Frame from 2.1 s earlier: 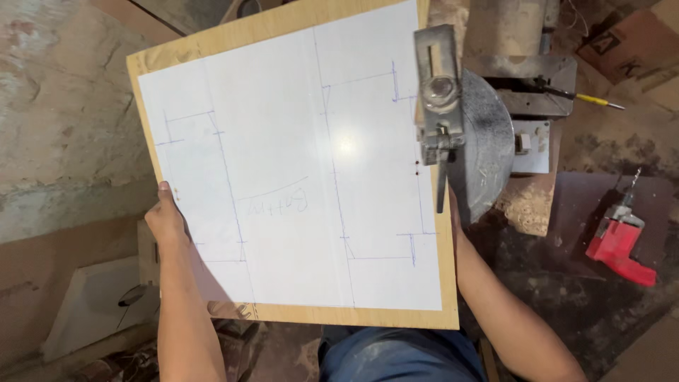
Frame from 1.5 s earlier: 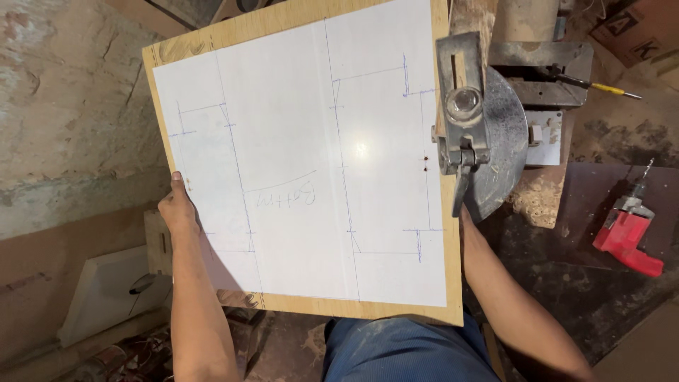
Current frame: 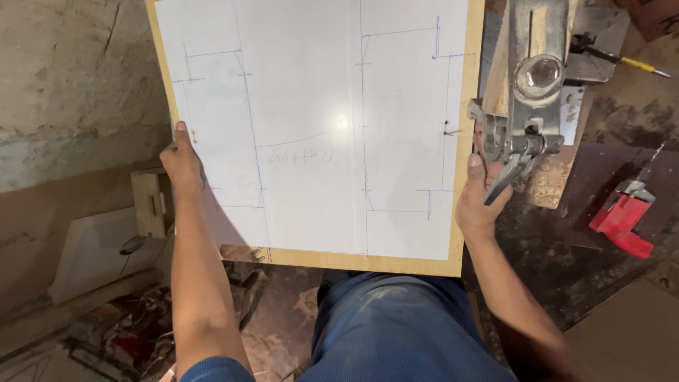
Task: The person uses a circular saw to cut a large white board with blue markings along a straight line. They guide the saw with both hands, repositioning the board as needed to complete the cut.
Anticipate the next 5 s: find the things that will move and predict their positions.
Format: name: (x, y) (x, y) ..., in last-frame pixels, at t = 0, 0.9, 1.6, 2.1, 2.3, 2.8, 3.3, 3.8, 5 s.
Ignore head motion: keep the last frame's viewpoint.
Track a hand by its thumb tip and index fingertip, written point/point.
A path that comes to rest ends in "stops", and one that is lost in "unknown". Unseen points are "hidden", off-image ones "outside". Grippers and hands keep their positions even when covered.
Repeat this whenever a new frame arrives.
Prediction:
plywood board with white paper template: (311, 129) (328, 142) (332, 140) (332, 145) (333, 145) (333, 147) (296, 122) (312, 98) (304, 94)
left hand: (178, 127)/(190, 159) (472, 160)/(474, 111) (469, 150)/(476, 132) (475, 156)/(476, 145) (478, 156)/(475, 143) (220, 214)/(224, 226) (179, 205)/(185, 226) (180, 182)/(190, 198) (212, 209)/(225, 193)
right hand: (475, 168)/(477, 192) (523, 84)/(517, 52) (502, 94)/(495, 78) (495, 89)/(493, 82) (494, 99)/(503, 77) (457, 84)/(456, 70) (519, 132)/(555, 99) (518, 182)/(522, 164) (446, 223)/(459, 197)

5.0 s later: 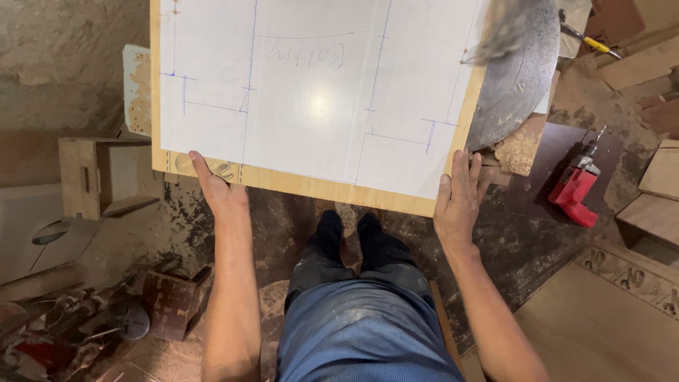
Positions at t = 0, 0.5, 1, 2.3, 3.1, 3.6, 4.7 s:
plywood board with white paper template: (315, 30) (320, 28) (317, 28) (319, 25) (321, 17) (321, 17) (325, 9)
left hand: (192, 155)/(205, 142) (192, 150)/(204, 137) (193, 151)/(205, 140) (199, 150)/(211, 138) (197, 141)/(210, 128) (197, 140)/(210, 127) (197, 133)/(209, 122)
right hand: (446, 178)/(460, 153) (448, 175)/(461, 150) (447, 172)/(460, 148) (447, 167)/(461, 142) (445, 165)/(460, 141) (446, 160)/(461, 137) (448, 158)/(464, 135)

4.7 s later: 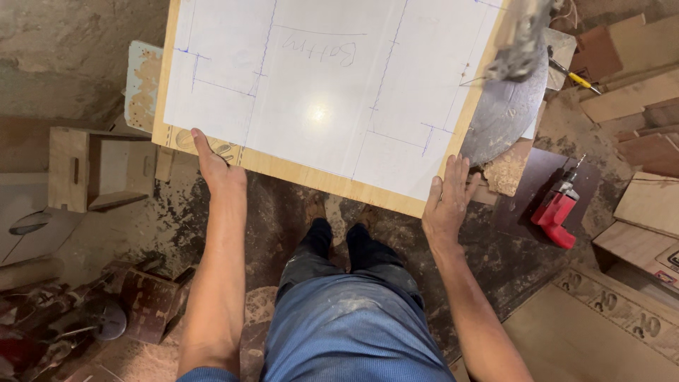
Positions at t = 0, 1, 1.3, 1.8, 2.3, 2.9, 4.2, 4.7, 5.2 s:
plywood board with white paper template: (333, 29) (336, 25) (335, 24) (342, 23) (341, 20) (340, 19) (342, 12) (340, 7) (342, 6)
left hand: (194, 132)/(207, 123) (194, 127)/(206, 118) (194, 125)/(207, 117) (195, 120)/(207, 109) (196, 118)/(209, 110) (195, 118)/(208, 109) (196, 113)/(209, 104) (196, 110)/(210, 100) (200, 113)/(216, 102)
right hand: (437, 179)/(453, 158) (437, 178)/(453, 155) (437, 177)/(454, 155) (436, 178)/(454, 155) (439, 176)/(455, 154) (440, 174)/(457, 152) (446, 168)/(459, 147) (446, 166)/(460, 144) (446, 164)/(461, 141)

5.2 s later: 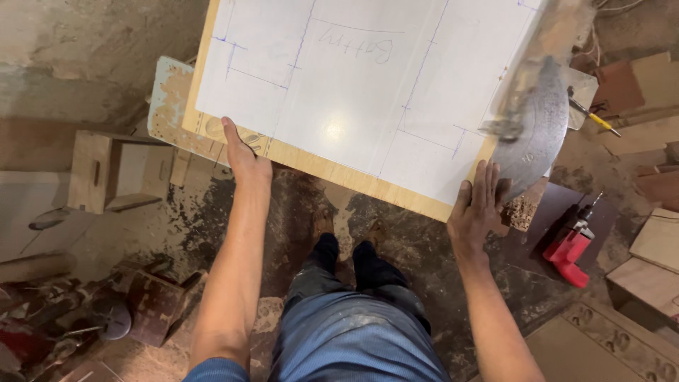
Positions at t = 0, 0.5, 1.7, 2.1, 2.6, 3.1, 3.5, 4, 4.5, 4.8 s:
plywood board with white paper template: (373, 25) (375, 26) (337, 101) (375, 158) (384, 186) (388, 197) (392, 197) (388, 193) (389, 195) (383, 181)
left hand: (226, 119)/(241, 110) (183, 103)/(150, 112) (224, 168)/(223, 169) (303, 264)/(309, 269) (350, 300)/(346, 302) (358, 322)/(355, 321) (358, 320)/(354, 314) (355, 313)/(337, 308) (357, 313)/(335, 312) (336, 300)/(341, 305)
right hand: (467, 183)/(482, 162) (472, 180)/(488, 161) (508, 153)/(510, 134) (546, 119)/(546, 100) (538, 100)/(536, 84) (538, 98)/(537, 91) (541, 101)/(536, 87) stops

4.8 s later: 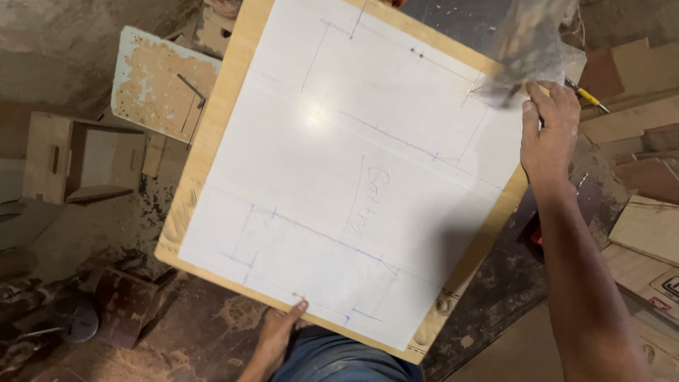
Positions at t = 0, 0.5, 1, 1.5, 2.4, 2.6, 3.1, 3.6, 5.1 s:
plywood board with white paper template: (355, 187) (340, 160) (314, 106) (323, 31) (342, 10) (340, 7) (347, 4) (349, 1) outside
left hand: (305, 303)/(310, 306) (314, 292)/(319, 298) (247, 257)/(258, 251) (162, 121)/(165, 129) (149, 25)/(157, 48) (150, 28)/(157, 50) (154, 19)/(157, 38) (155, 17)/(159, 38) (156, 21)/(163, 47)
right hand: (528, 108)/(529, 94) (525, 119)/(533, 97) (497, 146)/(511, 126) (470, 176)/(493, 152) (448, 180)/(473, 158) (448, 179)/(474, 157) (451, 178)/(477, 157) (453, 177)/(478, 154) (465, 165)/(489, 144)

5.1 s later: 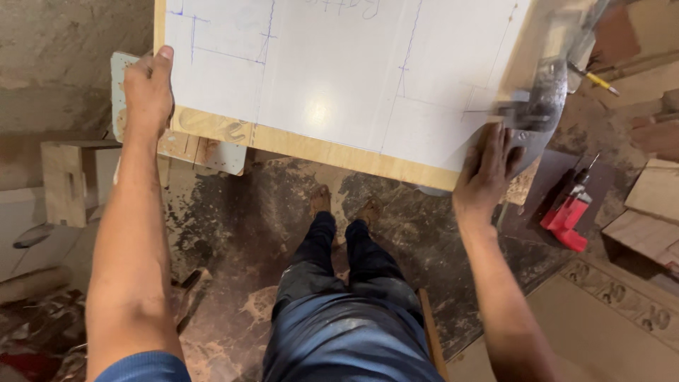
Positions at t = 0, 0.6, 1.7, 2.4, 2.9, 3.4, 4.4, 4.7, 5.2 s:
plywood board with white paper template: (345, 4) (312, 48) (341, 158) (350, 166) (356, 168) (358, 165) (359, 162) stops
left hand: (165, 51)/(173, 74) (194, 183)/(201, 185) (177, 206)/(181, 217) (198, 220)/(203, 227) (203, 217)/(204, 225) (201, 214)/(202, 225) (202, 210)/(202, 219) (202, 210)/(205, 219) (201, 206)/(202, 213)
right hand: (475, 147)/(495, 123) (490, 135)/(493, 122) (482, 186)/(524, 159) (447, 278)/(471, 258) (448, 281)/(475, 263) (450, 278)/(475, 260) stops

